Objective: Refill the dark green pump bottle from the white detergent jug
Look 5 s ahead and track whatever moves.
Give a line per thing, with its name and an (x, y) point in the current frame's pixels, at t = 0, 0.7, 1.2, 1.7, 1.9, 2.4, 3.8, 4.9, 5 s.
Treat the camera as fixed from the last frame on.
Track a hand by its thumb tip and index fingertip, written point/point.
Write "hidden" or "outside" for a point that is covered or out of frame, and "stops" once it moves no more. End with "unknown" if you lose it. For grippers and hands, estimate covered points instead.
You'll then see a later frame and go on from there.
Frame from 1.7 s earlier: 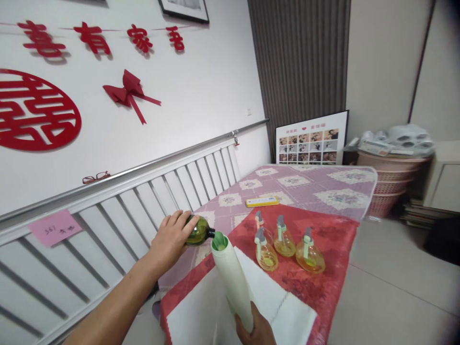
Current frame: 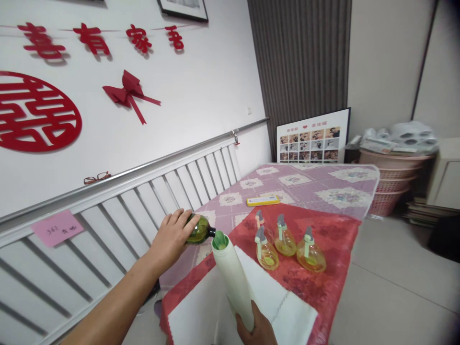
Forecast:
left hand: (186, 235)/(199, 216) (186, 234)/(199, 215) (186, 234)/(200, 215) (185, 233)/(200, 215) (185, 233)/(200, 215) (184, 231)/(200, 215) (184, 229)/(201, 215) (184, 225)/(204, 215) (184, 225)/(205, 214)

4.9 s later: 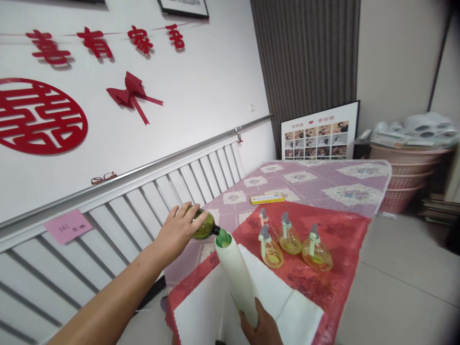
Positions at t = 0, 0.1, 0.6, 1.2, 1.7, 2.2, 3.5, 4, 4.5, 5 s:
dark green pump bottle: (202, 224) (202, 224) (203, 223) (207, 220) (210, 214) (210, 215) (190, 304) (191, 303) (195, 303) (195, 304)
white detergent jug: (238, 280) (238, 280) (238, 281) (238, 281) (238, 280) (237, 281) (221, 280) stops
black pump head: hidden hidden hidden hidden (220, 344) (220, 344) outside outside (192, 265) (184, 275)
left hand: (187, 223)/(207, 213) (187, 223)/(207, 212) (189, 222)/(209, 213) (197, 219)/(214, 211) (210, 220)/(221, 214) (210, 222)/(220, 216) (197, 311)/(179, 297) (198, 313)/(180, 295) (200, 315)/(182, 294) (201, 316)/(184, 293)
right hand: (244, 310)/(242, 299) (244, 309)/(241, 299) (242, 309)/(241, 302) (242, 309)/(242, 302) (242, 309)/(241, 301) (242, 309)/(241, 300) outside (223, 341)/(208, 334) (189, 271)/(195, 256) (185, 282)/(185, 276)

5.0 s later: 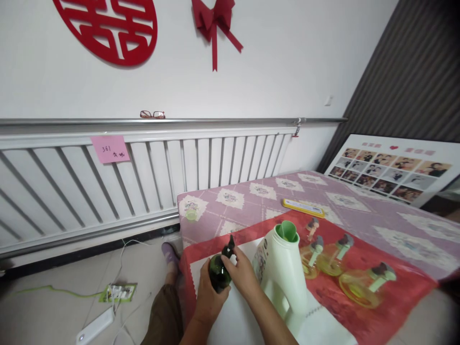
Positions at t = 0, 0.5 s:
black pump head: (229, 249) (226, 259)
right hand: (225, 255)/(223, 248) (222, 264)/(223, 260)

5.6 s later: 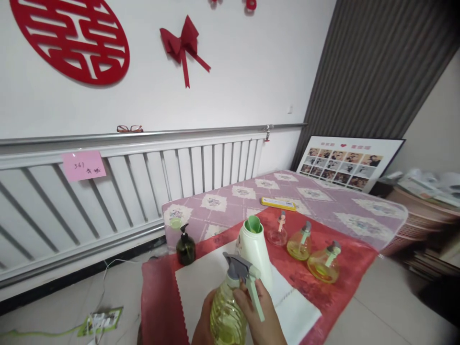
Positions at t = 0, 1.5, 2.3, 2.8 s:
yellow spray bottle: (229, 312) (219, 309) (222, 309) (222, 313)
left hand: outside/(226, 287) (224, 319)/(213, 291) (231, 334)/(213, 287) (234, 339)/(217, 291)
right hand: (232, 284)/(234, 271) (221, 277)/(227, 274) (225, 282)/(228, 268) (226, 283)/(228, 278)

